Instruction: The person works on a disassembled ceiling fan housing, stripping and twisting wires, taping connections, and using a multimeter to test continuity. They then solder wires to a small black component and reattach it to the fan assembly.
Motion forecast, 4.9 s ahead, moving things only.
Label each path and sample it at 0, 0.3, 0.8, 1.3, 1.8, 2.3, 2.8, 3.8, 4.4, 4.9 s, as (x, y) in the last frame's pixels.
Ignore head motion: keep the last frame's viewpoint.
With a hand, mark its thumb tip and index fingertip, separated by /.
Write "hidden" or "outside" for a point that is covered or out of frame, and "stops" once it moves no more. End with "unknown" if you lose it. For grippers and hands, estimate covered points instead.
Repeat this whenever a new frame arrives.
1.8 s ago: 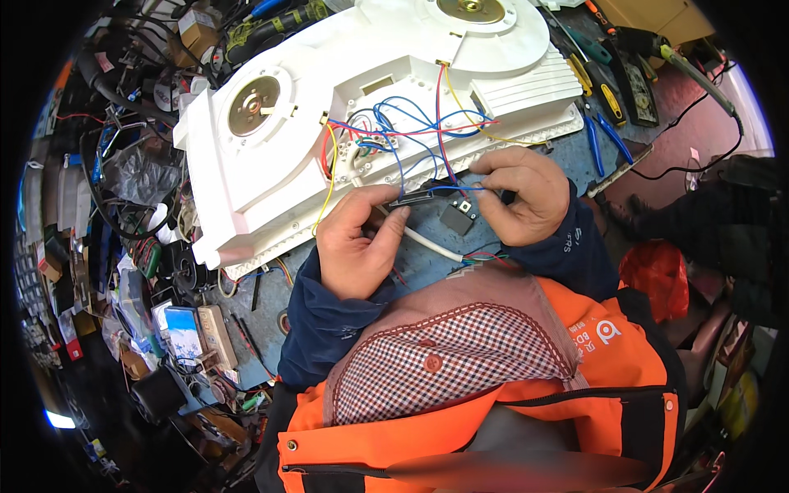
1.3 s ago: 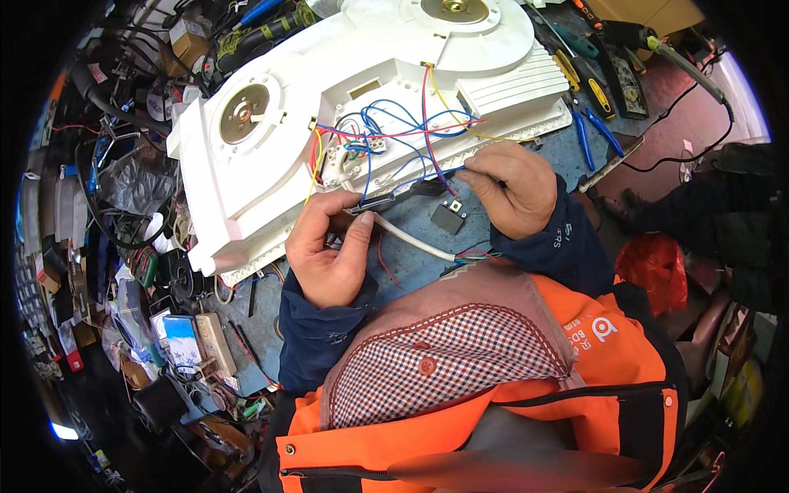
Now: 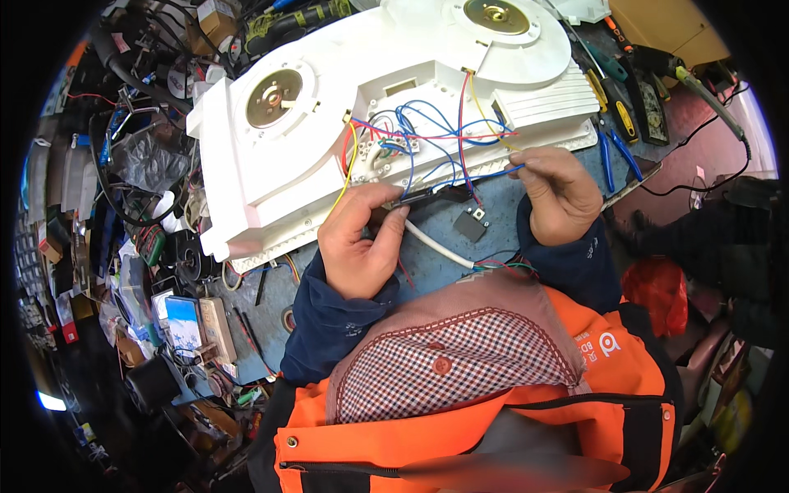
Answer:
black capacitor with blue leads: (415, 197) (419, 199) (424, 210) (424, 208) (429, 206) (472, 186) (396, 236) (420, 211) (432, 197) (397, 203)
left hand: (400, 212)/(396, 193) (403, 213)/(400, 193) (411, 221)/(412, 201) (406, 219)/(409, 201) (411, 221)/(421, 191) (446, 209)/(466, 185) (378, 242)/(387, 228) (332, 239)/(332, 225) (394, 229)/(386, 205) (382, 202)/(379, 185)
right hand: (520, 172)/(526, 161) (535, 171)/(536, 158) (538, 178)/(539, 163) (537, 182)/(537, 169) (539, 184)/(537, 172) (541, 195)/(536, 188) (530, 208)/(525, 198) (526, 188)/(515, 181) (528, 149)/(517, 138) (508, 159)/(497, 150)

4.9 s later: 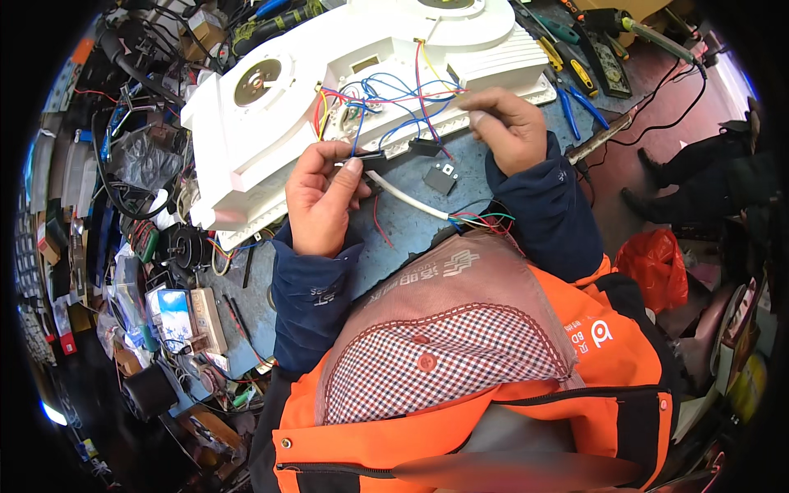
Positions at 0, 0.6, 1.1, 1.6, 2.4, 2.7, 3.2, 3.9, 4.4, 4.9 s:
black capacitor with blue leads: (371, 159) (368, 176) (364, 182) (356, 173) (340, 157) stops
black capacitor with blue leads: (424, 147) (469, 137) (456, 122) (458, 137) (451, 132) (454, 144) (448, 148) (428, 150) stops
looped blue wire: (392, 91) (392, 91) (412, 88) (403, 85) (409, 89) (397, 95) stops
left hand: (357, 161)/(355, 148) (346, 168)/(351, 155) (347, 171)/(349, 148) (345, 186)/(346, 156) (439, 156)/(430, 109) (437, 157)/(436, 136) (435, 156)/(436, 141) (408, 148)/(413, 122) (417, 153)/(414, 131) (422, 153)/(412, 135)
right hand: (472, 117)/(460, 109) (459, 144)/(457, 125) (473, 141)/(475, 130) (477, 162)/(476, 141) (481, 130)/(468, 101) (499, 121)/(492, 96) (501, 135)/(497, 117) (495, 136)/(493, 124) (492, 141)/(489, 129) (491, 143)/(487, 132)

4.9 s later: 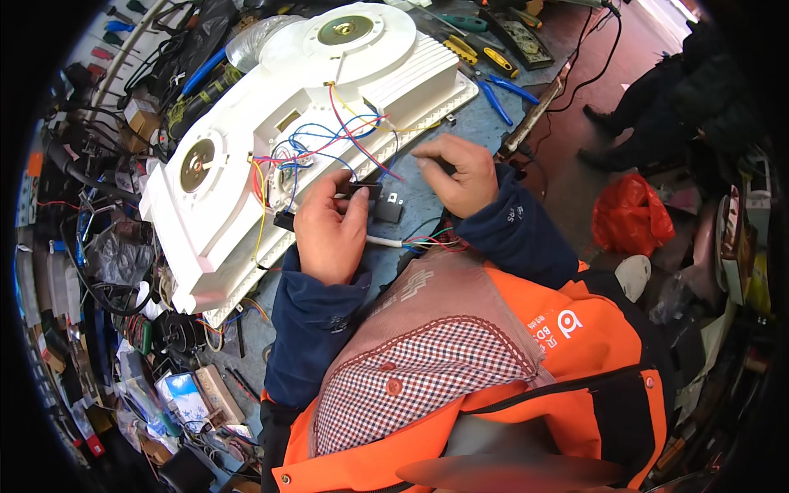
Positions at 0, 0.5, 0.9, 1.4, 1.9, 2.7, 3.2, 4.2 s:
blue-handled wire cutters: (499, 94) (494, 94) (503, 94) (412, 182) (402, 182) (397, 187) (377, 153) (397, 135)
looped blue wire: (323, 143) (325, 147) (322, 147) (324, 145) (327, 149) (322, 148) (313, 137) (314, 126)
left hand: (363, 192)/(350, 176) (365, 194)/(359, 183) (361, 190)/(358, 178) (365, 192)/(363, 177) (364, 197)/(360, 173) (354, 177)/(359, 185) (341, 156)/(354, 159) (326, 128)/(336, 131)
right hand: (425, 161)/(418, 151) (489, 107)/(504, 91) (518, 99)/(507, 99) (423, 203)/(401, 167) (419, 194)/(391, 159) (414, 190)/(394, 168) (369, 174)/(360, 137) (385, 156)/(371, 125)

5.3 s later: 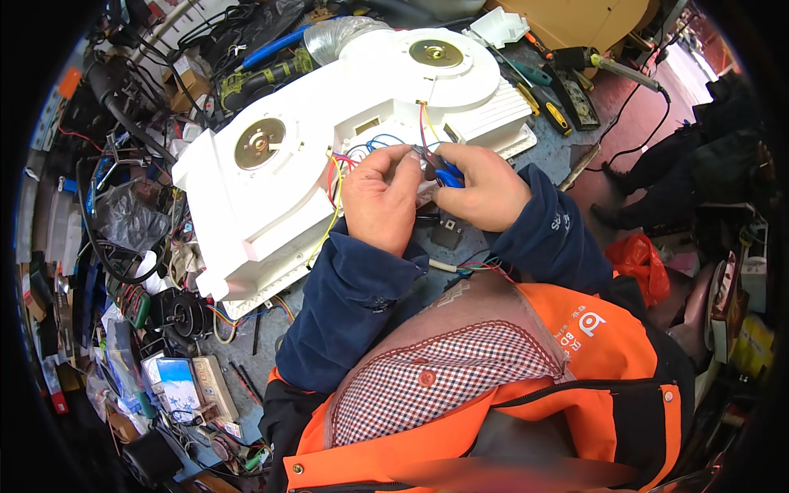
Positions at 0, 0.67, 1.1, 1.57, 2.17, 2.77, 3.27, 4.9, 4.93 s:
blue-handled wire cutters: (444, 173) (433, 194) (508, 133) (567, 125) hidden hidden (568, 145) stops
small round jar of yellow flux: hidden hidden hidden hidden (219, 443) hidden hidden (434, 261) (430, 258)
clear jar lid with pink label: hidden hidden hidden hidden (214, 441) hidden hidden (449, 220) (463, 207)
looped blue wire: (383, 141) (390, 142) (393, 142) hidden hidden hidden (405, 160) stops
left hand: (414, 157)/(418, 152) (411, 157)/(408, 165) (410, 155)/(407, 158) (432, 160)/(430, 158) (448, 191)/(434, 164) (184, 411)/(166, 431) (196, 437)/(197, 453) (493, 315)/(459, 245) (492, 310)/(457, 239)
right hand: (440, 194)/(439, 179) (413, 210)/(400, 198) (470, 140)/(478, 124) (557, 131)/(570, 115) (535, 140)/(533, 129) (516, 156)/(513, 145) (500, 170)/(498, 161) (499, 293)/(487, 215) (511, 272)/(493, 199)

